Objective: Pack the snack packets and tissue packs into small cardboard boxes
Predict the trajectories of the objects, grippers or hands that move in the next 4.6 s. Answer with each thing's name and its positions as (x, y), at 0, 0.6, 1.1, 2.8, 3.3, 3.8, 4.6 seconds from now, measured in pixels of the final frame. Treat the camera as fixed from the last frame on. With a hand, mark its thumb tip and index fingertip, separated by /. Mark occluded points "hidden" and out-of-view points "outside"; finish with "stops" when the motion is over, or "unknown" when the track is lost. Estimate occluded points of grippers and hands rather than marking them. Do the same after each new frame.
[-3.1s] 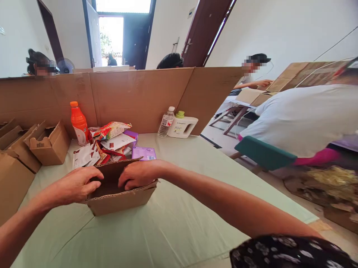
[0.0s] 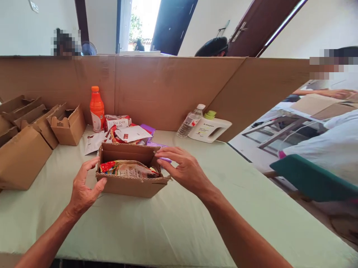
small cardboard box: (132, 175) (134, 170) (132, 172) (244, 144) (234, 153) stops
small cardboard box: (68, 124) (68, 124) (68, 124) (68, 124) (68, 124) (68, 124) (66, 173)
left hand: (105, 177)/(102, 162) (110, 167)/(106, 155) (110, 168)/(116, 161) unknown
right hand: (160, 161)/(154, 160) (166, 162)/(158, 152) (148, 178)/(140, 164) (239, 143)/(254, 136) unknown

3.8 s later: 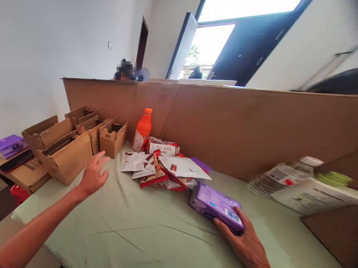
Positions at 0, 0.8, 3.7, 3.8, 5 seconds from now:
small cardboard box: (114, 139) (105, 181) (122, 212) (121, 213) (131, 218)
red snack bag: (157, 176) (157, 176) (118, 211) (117, 212) (136, 219)
purple tissue pack: (221, 199) (216, 200) (214, 207) stops
left hand: (105, 168)/(109, 158) (85, 185)/(91, 186) (90, 219)/(94, 223) (91, 218)/(94, 221) (105, 236)/(135, 223)

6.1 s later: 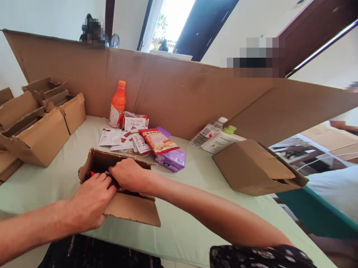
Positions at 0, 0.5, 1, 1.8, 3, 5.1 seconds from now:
small cardboard box: (120, 190) (121, 192) (122, 190) (127, 212) (119, 185) (210, 212)
red snack bag: (96, 176) (124, 184) (123, 187) (137, 201) (137, 201) hidden
white Super Meal pouch: (110, 137) (110, 137) (110, 130) (122, 153) (111, 173) hidden
left hand: (101, 210)/(114, 194) (100, 214)/(110, 193) (102, 218)/(112, 193) (93, 165)/(99, 150) (97, 201)/(105, 196) unknown
right hand: (116, 177)/(116, 176) (130, 136)/(125, 134) (119, 131)/(116, 133) (148, 120)/(136, 133) (120, 175)/(118, 177) (230, 250)/(227, 217)

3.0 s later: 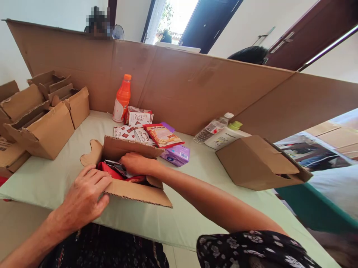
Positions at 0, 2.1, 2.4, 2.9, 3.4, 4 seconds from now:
small cardboard box: (128, 175) (197, 198) (325, 235) (326, 206) (319, 207) (310, 208)
right hand: (126, 167)/(123, 169) (233, 237)/(232, 206) outside (354, 231)/outside unknown

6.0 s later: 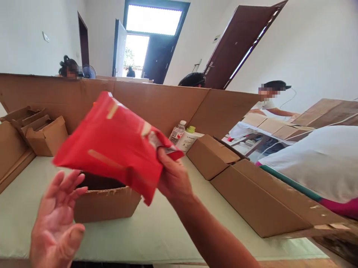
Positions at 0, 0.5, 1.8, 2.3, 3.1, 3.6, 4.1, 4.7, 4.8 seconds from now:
small cardboard box: (106, 199) (106, 199) (111, 194) (111, 191) (109, 196) (109, 195) (114, 201) (111, 196) (112, 199)
red snack bag: (115, 147) (84, 194) (111, 191) stops
white Super Meal pouch: (122, 150) (122, 150) (122, 150) (130, 134) (116, 150) (104, 185) (104, 186) (111, 193) (111, 193)
left hand: (76, 215)/(61, 175) (87, 208)/(78, 176) (85, 206)/(91, 211) (95, 204)/(104, 188) (94, 183)/(94, 163) (84, 207)/(92, 213) (86, 213)/(93, 221) (82, 221)/(101, 208) (82, 222)/(101, 210)
right hand: (152, 152)/(144, 145) (133, 239)/(113, 190) (134, 154)/(128, 149) (138, 135)/(134, 137) (128, 159)/(137, 167) (128, 191)/(125, 198) (123, 189)/(120, 192) (133, 173)/(122, 169) (132, 154)/(126, 155)

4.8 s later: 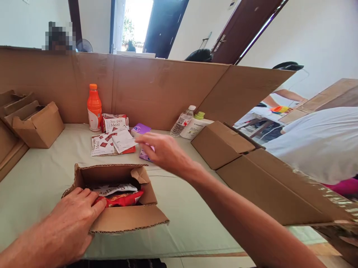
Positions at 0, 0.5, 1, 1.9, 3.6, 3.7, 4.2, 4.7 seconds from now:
small cardboard box: (116, 198) (114, 205) (118, 204) (110, 211) (116, 194) (114, 194) (115, 193) (118, 202)
white Super Meal pouch: (103, 144) (103, 144) (106, 140) (136, 141) (113, 184) stops
white Super Meal pouch: (124, 141) (124, 141) (124, 141) hidden (123, 142) (121, 142) (150, 118) (107, 179)
left hand: (84, 228)/(104, 210) (92, 234)/(107, 206) (90, 246)/(106, 201) (89, 207)/(81, 170) (88, 215)/(99, 218) (88, 216)/(98, 219) (91, 218)/(98, 222) (89, 221)/(96, 224)
right hand: (139, 146)/(130, 147) (110, 151)/(103, 147) (110, 141)/(107, 141) (139, 161)/(150, 173) (129, 141)/(132, 138) (126, 140)/(129, 136) (159, 135)/(161, 129) (138, 175)/(121, 181)

